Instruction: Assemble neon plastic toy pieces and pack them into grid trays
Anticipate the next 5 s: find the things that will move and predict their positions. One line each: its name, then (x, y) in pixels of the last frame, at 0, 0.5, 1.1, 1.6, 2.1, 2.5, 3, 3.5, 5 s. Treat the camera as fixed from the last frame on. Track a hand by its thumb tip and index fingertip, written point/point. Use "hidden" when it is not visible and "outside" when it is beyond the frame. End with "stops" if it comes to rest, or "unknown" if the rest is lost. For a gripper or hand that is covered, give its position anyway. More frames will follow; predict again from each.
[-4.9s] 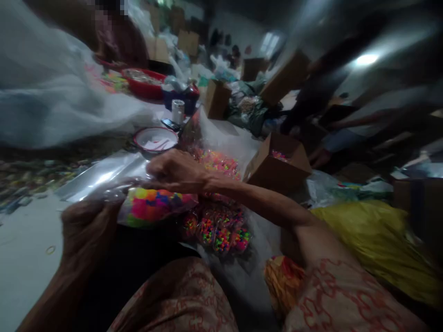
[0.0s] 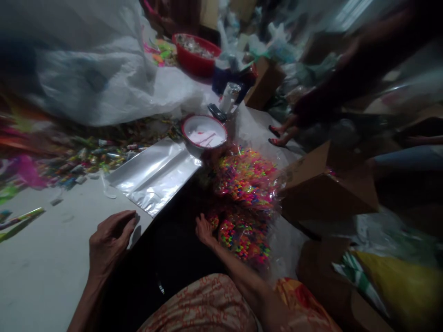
clear bag of neon toys: (211, 223) (211, 229) (210, 238) hidden hidden hidden hidden hidden hidden
blue toy glasses: hidden hidden hidden hidden hidden hidden outside (21, 249) outside
left hand: (136, 220)/(135, 213) (134, 221)/(135, 214) (130, 220)/(135, 214) (97, 242)/(109, 232) outside outside/(3, 280) outside outside outside

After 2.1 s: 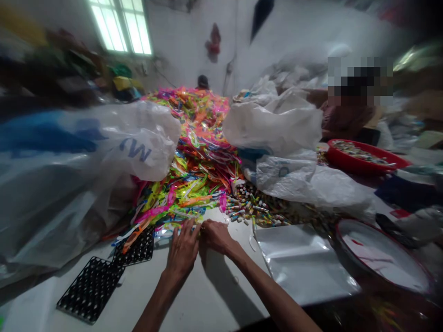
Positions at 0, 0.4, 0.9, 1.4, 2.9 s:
light blue toy glasses: (165, 235) (155, 275) (151, 294) stops
neon yellow toy glasses: (177, 227) (167, 258) (172, 272) (187, 285) (187, 285)
blue toy glasses: hidden hidden (208, 243) (212, 244) (170, 247)
pink toy glasses: hidden hidden (171, 251) (185, 240) (185, 308)
left hand: (194, 240)/(203, 224) (192, 272)/(202, 257) (198, 293)/(202, 274) (189, 240)/(192, 239) (206, 268)/(208, 275)
right hand: (205, 236)/(203, 232) (193, 226)/(195, 218) (206, 240)/(208, 241) (222, 237)/(222, 234) (214, 256)/(211, 263)

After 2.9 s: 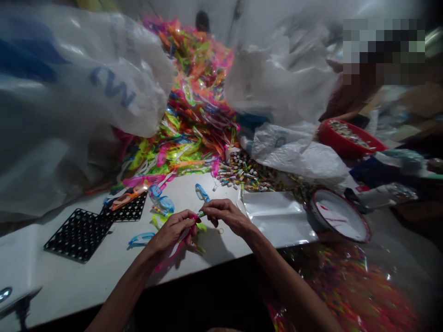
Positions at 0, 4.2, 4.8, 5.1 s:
pink toy glasses: (177, 247) hidden (150, 254) (150, 254)
dark blue toy glasses: (202, 193) (214, 238) (209, 242) (201, 243)
left hand: (198, 218)/(199, 224) (223, 229)/(220, 242) (221, 231)/(221, 244) (216, 231)/(211, 245)
right hand: (206, 209)/(202, 215) (232, 224)/(235, 212) (228, 222)/(232, 216) (219, 226)/(226, 222)

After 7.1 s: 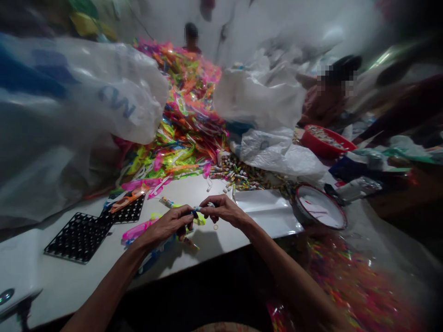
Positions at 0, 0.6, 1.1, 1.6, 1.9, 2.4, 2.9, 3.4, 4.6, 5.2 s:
blue toy glasses: (186, 219) (186, 231) (180, 225) (152, 237) hidden hidden hidden hidden hidden hidden
orange toy glasses: (126, 201) (126, 201) (126, 201) (143, 192) (156, 185) (195, 220) (199, 219) (194, 221) (159, 197) (159, 197)
pink toy glasses: (159, 188) (159, 188) (159, 188) (159, 188) (159, 188) (159, 188) (159, 188) (159, 188) (169, 184) (184, 183)
small cylindrical light module: (199, 209) (200, 221) (193, 218) hidden hidden hidden hidden hidden hidden hidden
small cylindrical light module: hidden hidden hidden hidden hidden (208, 203) (211, 208) (205, 212) (187, 192) (187, 192)
small cylindrical light module: hidden hidden hidden hidden hidden hidden hidden hidden (214, 168) (212, 177)
left hand: (197, 216)/(197, 220) (200, 223)/(194, 236) (194, 221)/(189, 232) unknown
right hand: (202, 210)/(200, 211) (203, 224)/(201, 223) (195, 221)/(194, 220) (177, 211)/(177, 212) (189, 199)/(189, 192) (208, 203)/(203, 202) (213, 206)/(209, 208) (209, 215)/(205, 214) (216, 177)/(211, 173) (213, 175)/(215, 177)

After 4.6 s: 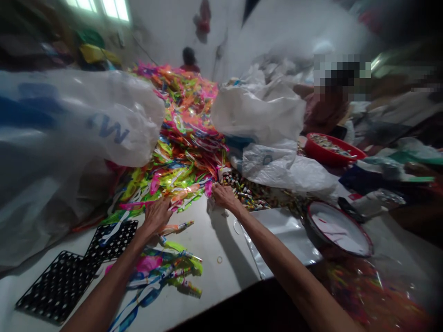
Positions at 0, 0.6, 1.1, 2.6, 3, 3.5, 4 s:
pink toy glasses: (166, 208) (181, 208) (181, 236) (188, 252) (168, 250) (150, 245) hidden
pink toy glasses: hidden hidden hidden (151, 185) (151, 185) (157, 184) (165, 207)
small cylindrical light module: (214, 187) (212, 201) (202, 210) (197, 245) hidden hidden hidden
left hand: (170, 209)/(171, 208) (185, 216)/(187, 208) (193, 228)/(194, 222) (199, 245)/(195, 261) (179, 234)/(172, 238) (154, 206)/(160, 198) (173, 202)/(175, 206)
right hand: (216, 197)/(211, 193) (213, 199)/(216, 200) (203, 213)/(200, 211) (198, 246)/(201, 252) (203, 223)/(202, 211) (210, 225)/(206, 217) (202, 217)/(200, 211)

